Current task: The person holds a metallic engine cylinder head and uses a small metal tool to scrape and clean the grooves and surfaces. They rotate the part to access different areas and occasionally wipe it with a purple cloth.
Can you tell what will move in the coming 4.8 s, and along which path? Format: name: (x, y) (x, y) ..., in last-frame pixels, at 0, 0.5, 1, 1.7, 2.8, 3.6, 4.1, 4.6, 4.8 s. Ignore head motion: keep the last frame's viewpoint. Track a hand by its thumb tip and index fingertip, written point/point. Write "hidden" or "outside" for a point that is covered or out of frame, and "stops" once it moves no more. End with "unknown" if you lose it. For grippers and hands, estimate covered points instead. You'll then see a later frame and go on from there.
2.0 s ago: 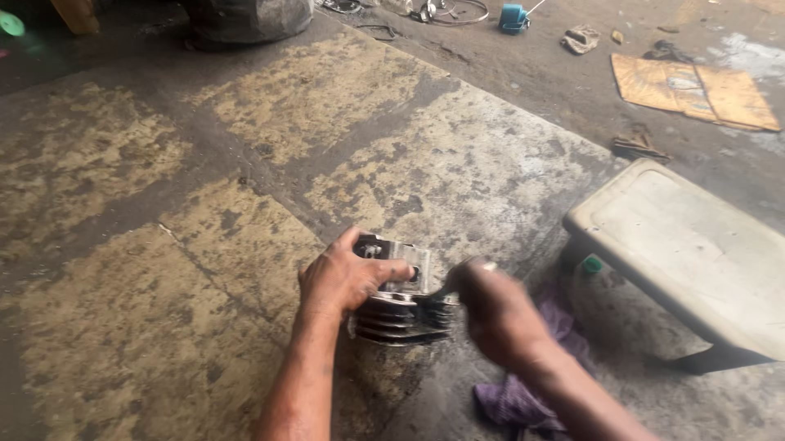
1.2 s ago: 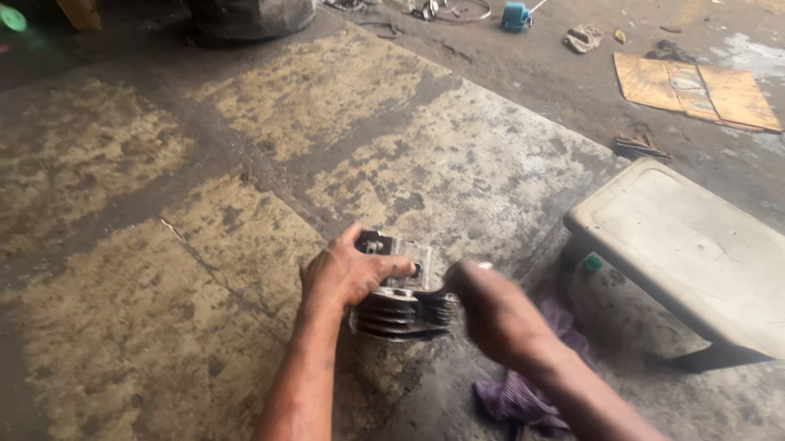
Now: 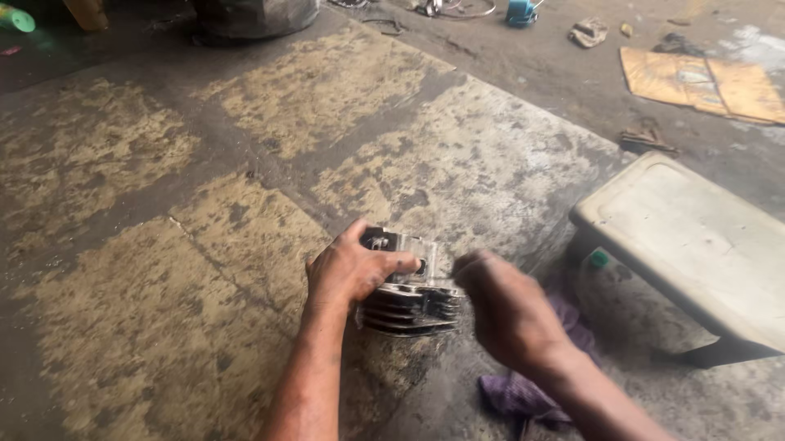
flat metal scraper tool: (459, 277) (446, 294) (453, 291) (442, 296) (446, 303) (451, 305) (442, 296) (456, 292) (447, 300)
left hand: (415, 264)/(369, 222) (416, 265)/(378, 221) (416, 260)/(366, 218) (413, 263)/(376, 228) (409, 264)/(377, 236) (414, 272)/(363, 222) (415, 261)/(361, 218) (414, 269)/(371, 228) (412, 265)/(369, 226)
right hand: (470, 284)/(469, 289) (466, 293)/(463, 298) (463, 289)/(481, 314) (450, 309)/(443, 297) (454, 313)/(444, 311) (459, 306)/(456, 309) (454, 300)/(453, 305) (471, 298)/(455, 297) (449, 303)/(444, 307)

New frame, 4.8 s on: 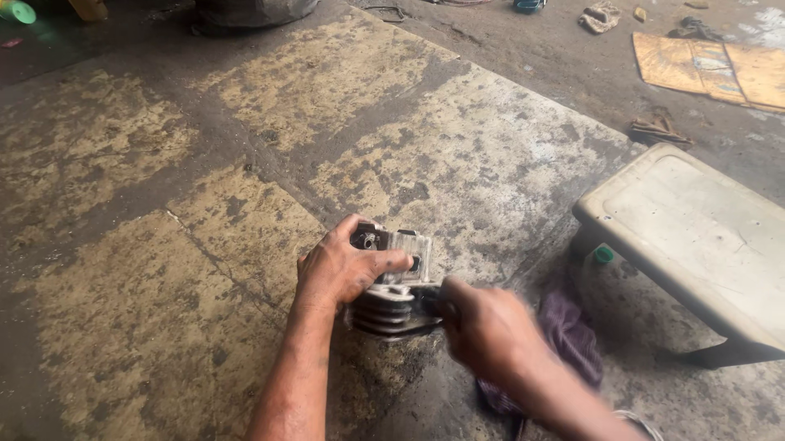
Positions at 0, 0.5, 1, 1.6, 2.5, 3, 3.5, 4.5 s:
flat metal scraper tool: (439, 299) (434, 295) (436, 289) (434, 294) (434, 288) (431, 292) (434, 297) (507, 282)
right hand: (441, 301)/(436, 306) (448, 303)/(436, 296) (445, 300)/(449, 302) (443, 303)/(438, 303) (451, 295)/(449, 297) (445, 292)/(438, 289) (443, 293)/(433, 294) (521, 288)/(518, 292)

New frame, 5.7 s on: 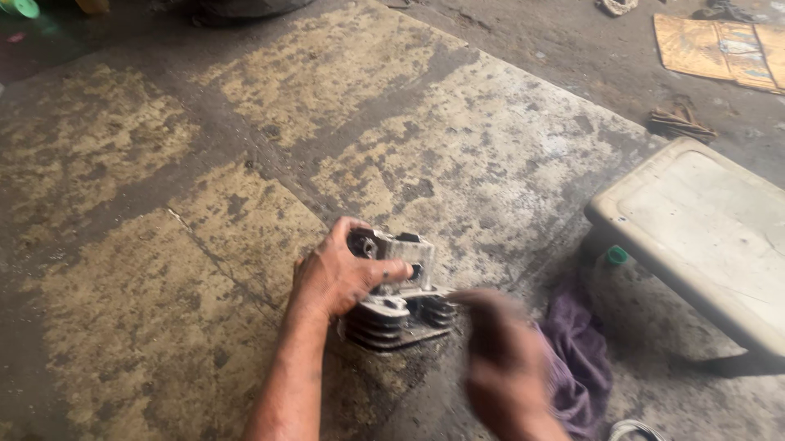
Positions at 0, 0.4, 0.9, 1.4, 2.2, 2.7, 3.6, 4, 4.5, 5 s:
flat metal scraper tool: (456, 300) (441, 314) (470, 282) (478, 285) (469, 295) (453, 314) (464, 305) (489, 272) (464, 289) (444, 303)
right hand: (476, 318)/(459, 301) (453, 329)/(435, 320) (488, 285)/(477, 274) (500, 298)/(499, 289) (480, 301)/(478, 299) (469, 329)/(465, 326) (472, 301)/(475, 306) (505, 286)/(499, 296) (478, 285)/(480, 307) (458, 310)/(470, 311)

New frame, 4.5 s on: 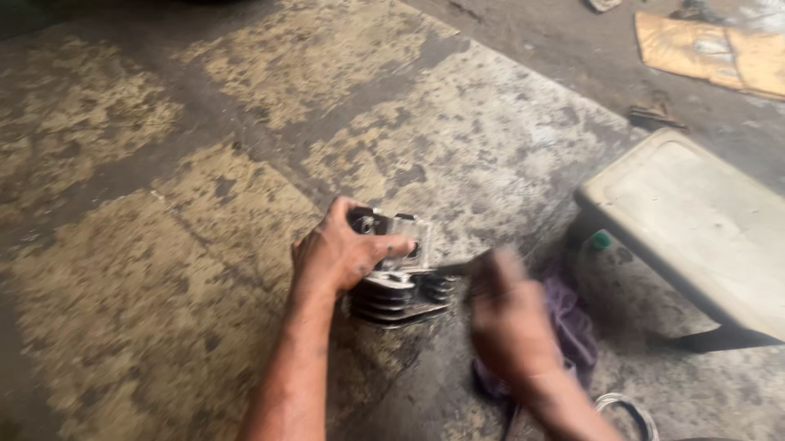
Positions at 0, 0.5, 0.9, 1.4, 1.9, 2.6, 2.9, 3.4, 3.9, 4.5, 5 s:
flat metal scraper tool: (464, 268) (445, 283) (466, 267) (457, 268) (478, 263) (445, 290) (444, 290) (446, 289) (449, 298) (443, 299) (432, 286)
right hand: (478, 265)/(479, 286) (458, 289)/(469, 290) (481, 288)/(484, 300) (472, 272)/(476, 279) (487, 265)/(490, 234) (452, 296)/(460, 295) (455, 295)/(461, 315) (454, 296)/(457, 307) (460, 294)/(473, 306) (446, 298)/(442, 309) (431, 292)/(431, 299)

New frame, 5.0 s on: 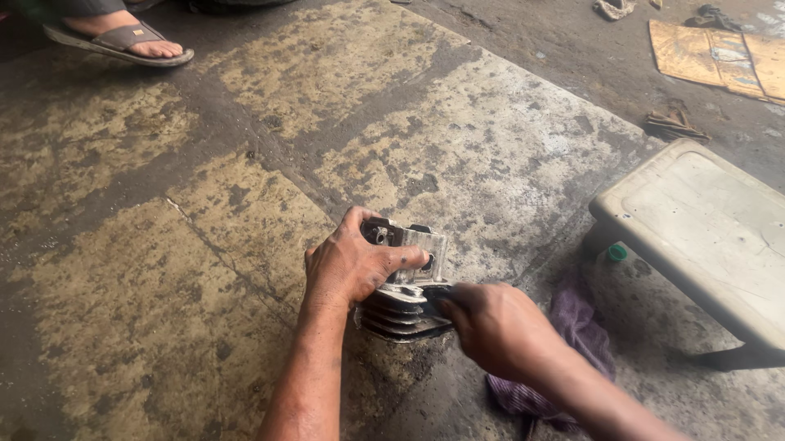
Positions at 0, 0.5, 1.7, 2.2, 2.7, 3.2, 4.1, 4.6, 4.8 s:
right hand: (443, 303)/(443, 310) (449, 301)/(458, 318) (433, 309)/(438, 318) (440, 303)/(440, 315) (434, 301)/(434, 314) (452, 312)/(462, 318) (435, 297)/(437, 312) (449, 301)/(457, 313) (455, 300)/(458, 318)

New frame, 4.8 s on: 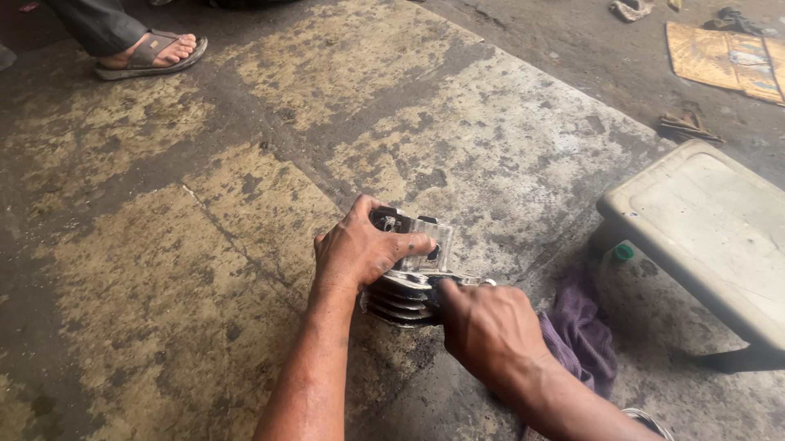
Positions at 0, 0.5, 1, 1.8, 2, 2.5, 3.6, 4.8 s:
flat metal scraper tool: (439, 294) (479, 296) (511, 263) (469, 280) (489, 257) (475, 258) (475, 275) (455, 288)
left hand: (429, 252)/(384, 211) (431, 252)/(386, 215) (434, 244)/(375, 209) (435, 245)/(384, 214) (435, 239)/(371, 208) (437, 233)/(373, 199) (436, 241)/(380, 205) (438, 231)/(383, 204)
right hand: (460, 293)/(463, 311) (502, 294)/(498, 303) (521, 266)/(530, 232) (473, 282)/(464, 276) (506, 266)/(507, 252) (492, 270)/(490, 254) (485, 287)/(476, 269) (471, 300)/(457, 290)

